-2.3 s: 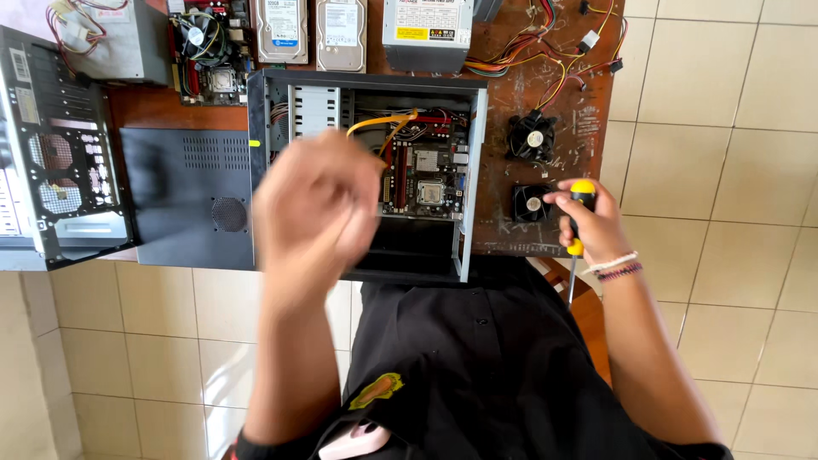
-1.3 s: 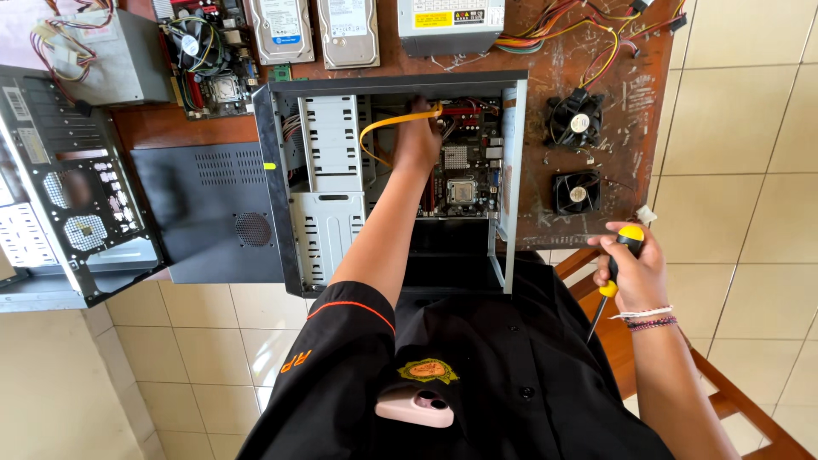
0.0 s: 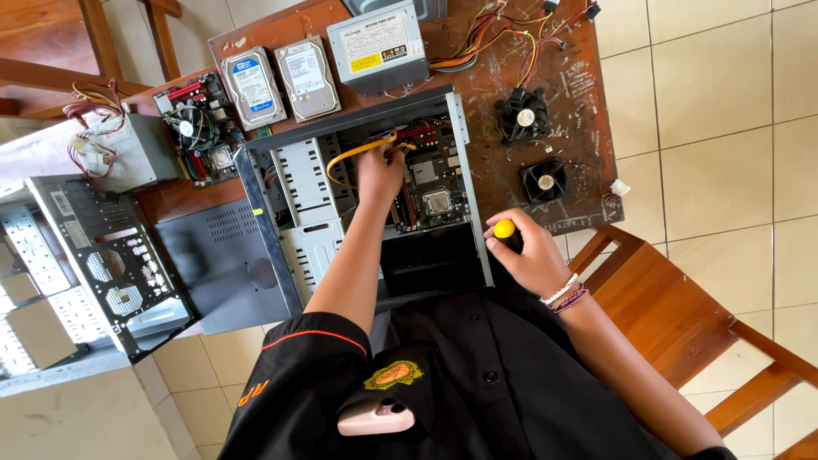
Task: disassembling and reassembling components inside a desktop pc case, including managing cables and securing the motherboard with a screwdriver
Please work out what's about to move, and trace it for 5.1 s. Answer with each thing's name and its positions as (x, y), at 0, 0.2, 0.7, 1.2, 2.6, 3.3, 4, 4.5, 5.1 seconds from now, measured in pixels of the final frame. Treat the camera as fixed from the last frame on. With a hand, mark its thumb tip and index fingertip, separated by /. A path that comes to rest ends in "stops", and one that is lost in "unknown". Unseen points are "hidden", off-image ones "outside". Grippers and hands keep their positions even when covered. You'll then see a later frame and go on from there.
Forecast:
yellow and black screwdriver: (507, 236) (512, 232) (473, 237) (471, 246) (561, 255) (521, 219) (490, 240) (489, 239) (464, 234)
yellow SATA cable: (404, 147) (414, 170) (427, 236) (310, 208) (500, 163) (479, 158) (479, 150) stops
orange-yellow SATA cable: (335, 160) (335, 160) (335, 160) (335, 160) (335, 160) (332, 148) (348, 159) (344, 171) (269, 224)
left hand: (395, 156)/(397, 160) (413, 177)/(411, 178) (412, 222)/(425, 238) (73, 192)/(99, 150) (424, 170)/(407, 154) (400, 135)/(385, 128) (397, 128)/(400, 131) (391, 130)/(386, 138) (297, 189)/(348, 165)
right hand: (488, 242)/(487, 224) (491, 231)/(490, 215) (450, 250)/(440, 225) (429, 239)/(431, 227) (541, 242)/(538, 227) (507, 225)/(510, 208) (474, 238)/(484, 208) (472, 237)/(481, 209) (428, 240)/(425, 205)

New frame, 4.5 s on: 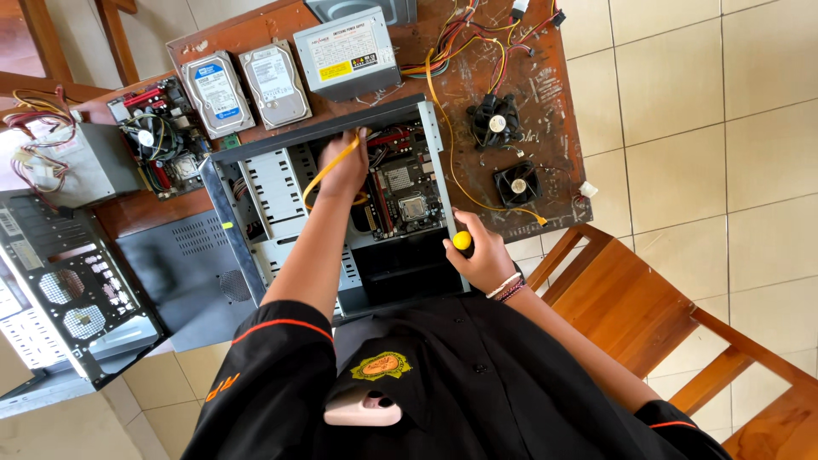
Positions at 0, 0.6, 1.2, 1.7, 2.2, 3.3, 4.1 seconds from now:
yellow and black screwdriver: (464, 245) (438, 245) (518, 259) (582, 254) (549, 232) (506, 229) (576, 96)
orange-yellow SATA cable: (317, 180) (233, 254) (385, 308) (485, 250) (483, 191) (461, 186) (448, 205)
left hand: (363, 137)/(358, 145) (265, 214)/(317, 186) (172, 168)/(250, 103) (459, 191)/(430, 217) (458, 132)/(457, 149) (477, 108)/(460, 98) (387, 258)/(382, 249)
right hand: (448, 243)/(456, 216) (403, 252)/(399, 217) (480, 267)/(484, 255) (552, 249)/(551, 243) (528, 231)/(531, 231) (483, 228)/(492, 216) (614, 72)/(627, 80)

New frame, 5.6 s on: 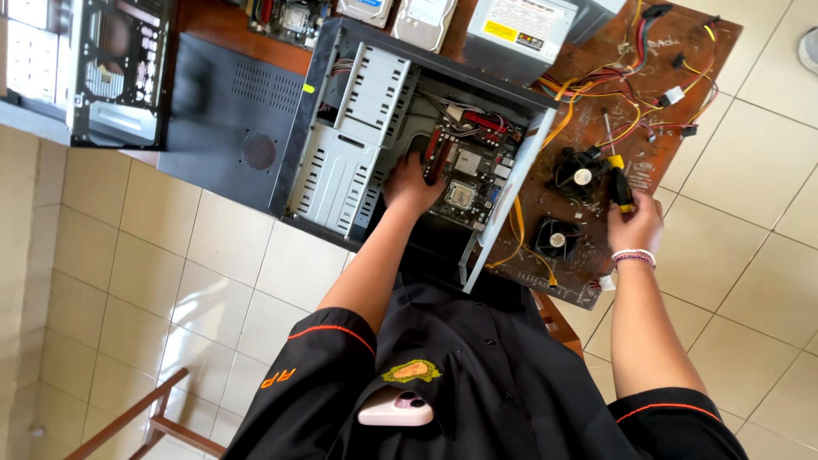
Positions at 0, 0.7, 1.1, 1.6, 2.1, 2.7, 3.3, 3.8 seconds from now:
yellow and black screwdriver: (616, 164) (641, 196) (594, 187) (544, 167) (543, 177) (533, 184) (463, 195) (412, 213)
left hand: (441, 178)/(417, 158) (457, 116)/(475, 103) (469, 113)/(468, 123) (476, 120)/(477, 118) (475, 123)/(478, 120) (453, 165)/(462, 154) (425, 246)/(422, 222) (425, 223)/(411, 215)
right hand: (614, 205)/(632, 192) (640, 243)/(637, 235) (594, 238)/(589, 240) (552, 222)/(550, 213) (547, 230)/(548, 219) (571, 227)/(583, 217) (482, 215)/(499, 204) (421, 237)/(433, 216)

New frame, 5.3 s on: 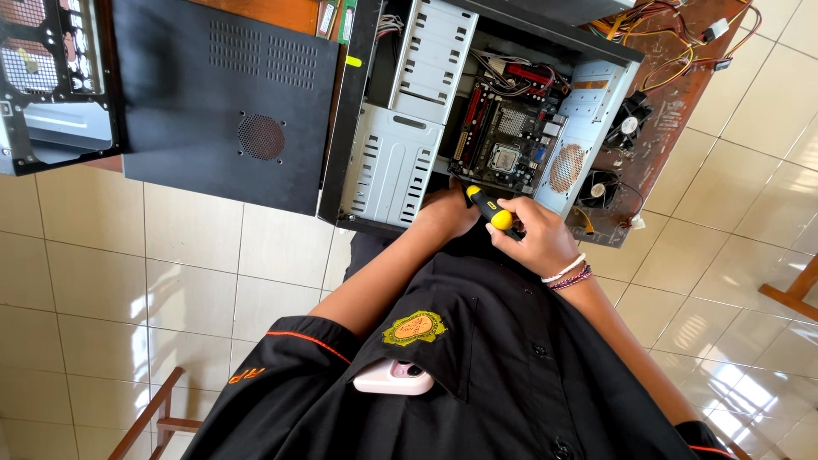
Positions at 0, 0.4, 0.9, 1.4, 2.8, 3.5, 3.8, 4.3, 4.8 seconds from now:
yellow and black screwdriver: (478, 197) (475, 195) (474, 180) (465, 164) (471, 167) (454, 178) (431, 180) (417, 175) (408, 178)
left hand: (480, 203)/(452, 180) (482, 204)/(453, 182) (464, 199)/(465, 170) (468, 177)/(452, 158) (488, 187)/(480, 162) (454, 190)/(446, 166) (438, 192)/(425, 168) (422, 184)/(412, 162) (417, 185)/(403, 168)
right hand: (488, 228)/(500, 204) (487, 221)/(500, 199) (505, 194)/(477, 187) (495, 184)/(500, 142) (462, 179)/(461, 159) (451, 175)/(456, 166) (444, 171)/(449, 166) (444, 172)/(446, 165) (441, 170)/(443, 163)

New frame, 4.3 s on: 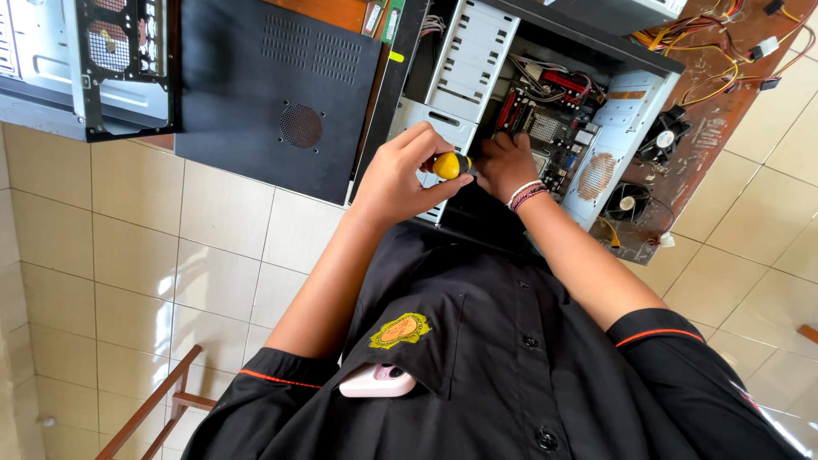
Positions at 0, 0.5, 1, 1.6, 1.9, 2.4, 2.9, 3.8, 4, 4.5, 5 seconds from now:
yellow and black screwdriver: (458, 166) (449, 168) (442, 163) (442, 161) (444, 165) (454, 189) stops
left hand: (461, 176)/(454, 153) (457, 176)/(445, 157) (451, 172)/(440, 152) (449, 173)/(442, 150) (450, 179)/(443, 155) (458, 202)/(455, 176) (467, 205)/(464, 178) stops

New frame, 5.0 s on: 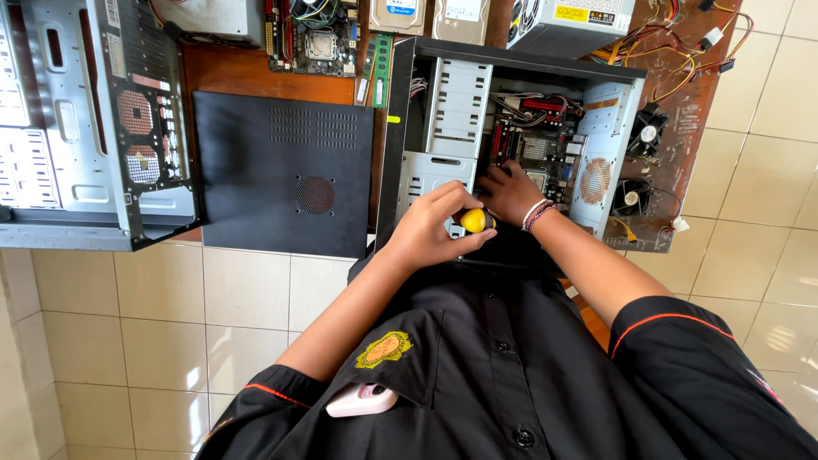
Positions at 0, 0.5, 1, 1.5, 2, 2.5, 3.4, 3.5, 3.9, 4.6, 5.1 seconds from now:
yellow and black screwdriver: (481, 220) (483, 223) (480, 220) (480, 219) (507, 171) (584, 153) (547, 117) (546, 118) (546, 115) (540, 112) (534, 108)
left hand: (490, 229)/(481, 208) (492, 231)/(482, 211) (489, 230)/(480, 209) (489, 227)/(480, 205) (511, 180)/(504, 155) (572, 165)/(574, 141) (533, 127)/(541, 129) (532, 127)/(541, 129) (533, 125)/(541, 126) (529, 125)/(536, 127) (526, 118)/(543, 122)
right hand: (483, 197)/(484, 198) (480, 203)/(480, 203) (478, 199)/(486, 196) (478, 200)/(479, 200) (556, 171)/(549, 155) (572, 148)/(577, 134) (561, 116)/(572, 99) (559, 117)/(570, 100) (561, 113)/(572, 97) (555, 109)/(557, 90) (537, 101)/(551, 86)

